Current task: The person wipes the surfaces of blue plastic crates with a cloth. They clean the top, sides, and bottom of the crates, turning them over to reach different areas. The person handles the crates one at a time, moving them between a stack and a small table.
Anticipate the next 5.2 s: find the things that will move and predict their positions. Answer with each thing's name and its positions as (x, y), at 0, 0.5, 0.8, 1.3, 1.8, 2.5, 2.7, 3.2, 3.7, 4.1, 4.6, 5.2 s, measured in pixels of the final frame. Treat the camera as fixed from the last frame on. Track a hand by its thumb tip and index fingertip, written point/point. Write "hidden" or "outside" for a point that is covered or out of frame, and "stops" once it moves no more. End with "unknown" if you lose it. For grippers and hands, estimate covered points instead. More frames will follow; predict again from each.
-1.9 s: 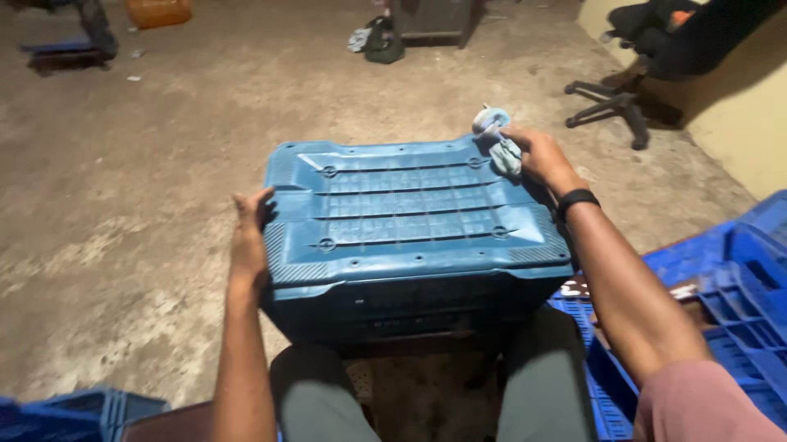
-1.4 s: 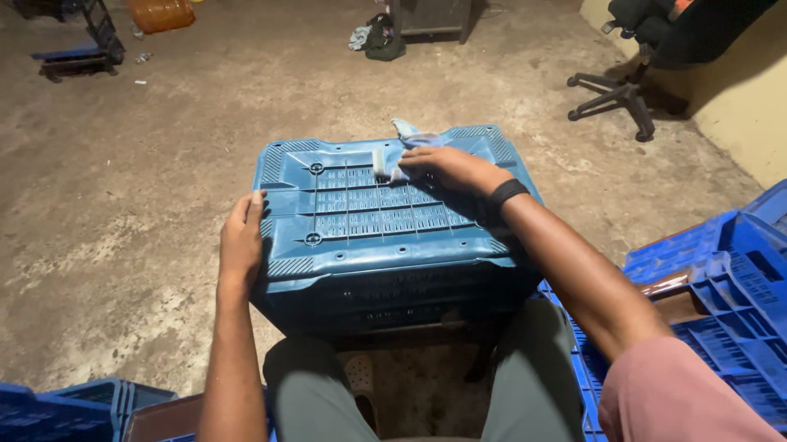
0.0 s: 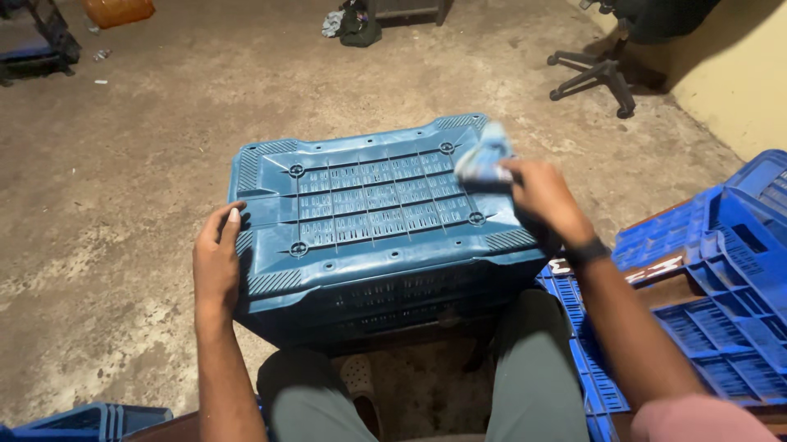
light blue and white cloth: (484, 160) (334, 250) (448, 215) (474, 201) (302, 264) (317, 229) (265, 250) (367, 168) (244, 222) (267, 164) (451, 116) (403, 129)
left hand: (236, 212)/(243, 203) (252, 210)/(253, 198) (250, 231)/(261, 221) (162, 232)/(217, 218) (253, 210)/(258, 205) (240, 208)/(251, 217) (196, 209)/(237, 201) (195, 209)/(238, 201) (183, 212)/(201, 198) (195, 209)/(190, 198) (195, 203)/(196, 195) (203, 205)/(195, 196)
right hand: (513, 181)/(497, 162) (371, 273)/(344, 240) (466, 244)/(457, 218) (484, 221)/(486, 195) (343, 288)/(318, 261) (333, 264)/(325, 234) (285, 287)/(258, 260) (387, 188)/(375, 173) (260, 260)/(225, 247) (300, 183)/(272, 176) (463, 122)/(456, 106) (357, 128)/(345, 116)

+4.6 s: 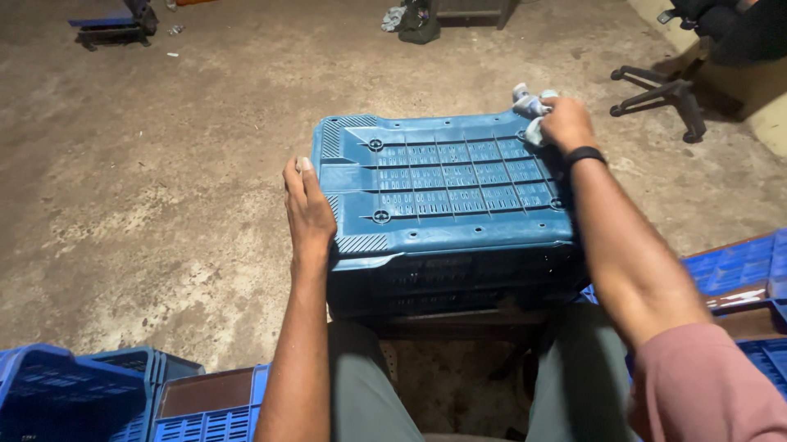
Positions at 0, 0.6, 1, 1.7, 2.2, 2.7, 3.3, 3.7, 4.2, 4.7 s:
light blue and white cloth: (532, 113) (486, 120) (503, 125) (574, 188) (560, 149) (472, 107) (318, 179) (466, 204) (367, 213) (560, 177)
left hand: (303, 161)/(295, 156) (309, 164)/(294, 157) (311, 164)/(299, 158) (322, 163)/(310, 159) (332, 174)/(322, 171) (324, 169)/(312, 172) (279, 173)/(286, 177) (286, 175)/(299, 183) (307, 175)/(308, 185) (311, 174)/(311, 186)
right hand: (545, 119)/(539, 103) (440, 113)/(429, 101) (511, 152)/(495, 135) (570, 243)/(572, 193) (578, 161)/(573, 147) (482, 106)/(490, 108) (328, 211)/(315, 207) (499, 235)/(472, 222) (408, 245)/(386, 224) (598, 222)/(566, 193)

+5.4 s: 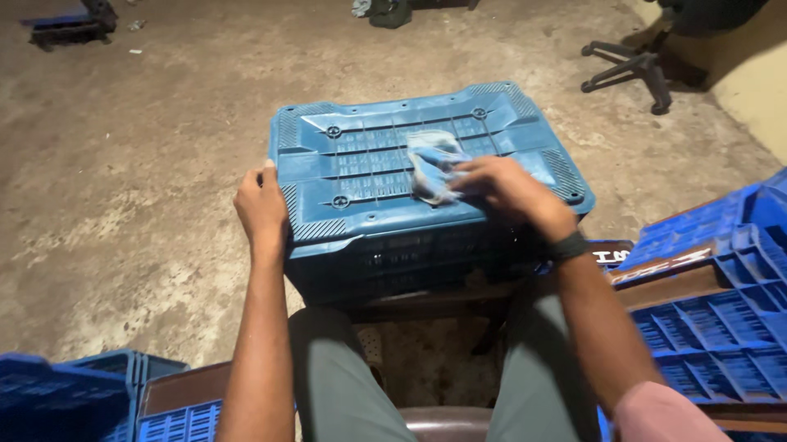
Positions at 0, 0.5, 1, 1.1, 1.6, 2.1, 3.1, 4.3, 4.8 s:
light blue and white cloth: (435, 166) (473, 133) (322, 144) (332, 156) (280, 156) (281, 157) (452, 83) (535, 124) (501, 143)
left hand: (268, 162)/(270, 173) (308, 162)/(300, 155) (299, 151)/(283, 140) (298, 151)/(278, 139) (246, 156)/(251, 140) (245, 157)/(255, 143) (254, 145)/(284, 144) (309, 160)/(312, 149) (342, 176)/(337, 155)
right hand: (486, 193)/(453, 182) (486, 171)/(464, 142) (341, 196)/(308, 172) (347, 202)/(314, 181) (316, 190)/(286, 182) (304, 193)/(277, 186) (457, 95)/(452, 83) (582, 154)/(544, 131) (518, 185)/(492, 158)

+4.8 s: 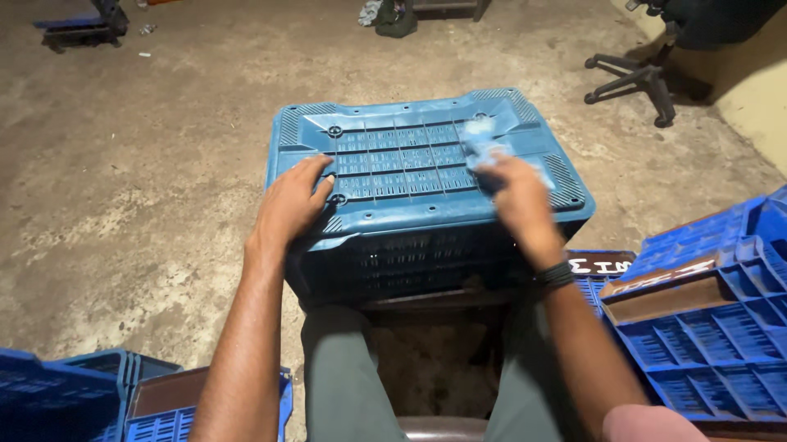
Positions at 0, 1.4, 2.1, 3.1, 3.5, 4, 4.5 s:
light blue and white cloth: (489, 147) (361, 174) (324, 154) (509, 98) (346, 100) (276, 161) (396, 200)
left hand: (330, 177)/(326, 156) (273, 152)/(286, 146) (265, 152)/(270, 139) (284, 150)/(271, 132) (247, 151)/(256, 139) (218, 164)/(217, 154) (218, 166)/(216, 154)
right hand: (507, 190)/(481, 163) (425, 208)/(385, 183) (309, 210)/(285, 192) (520, 103)/(518, 92) (350, 108)/(347, 95) (280, 194)/(260, 194) (440, 243)/(375, 233)

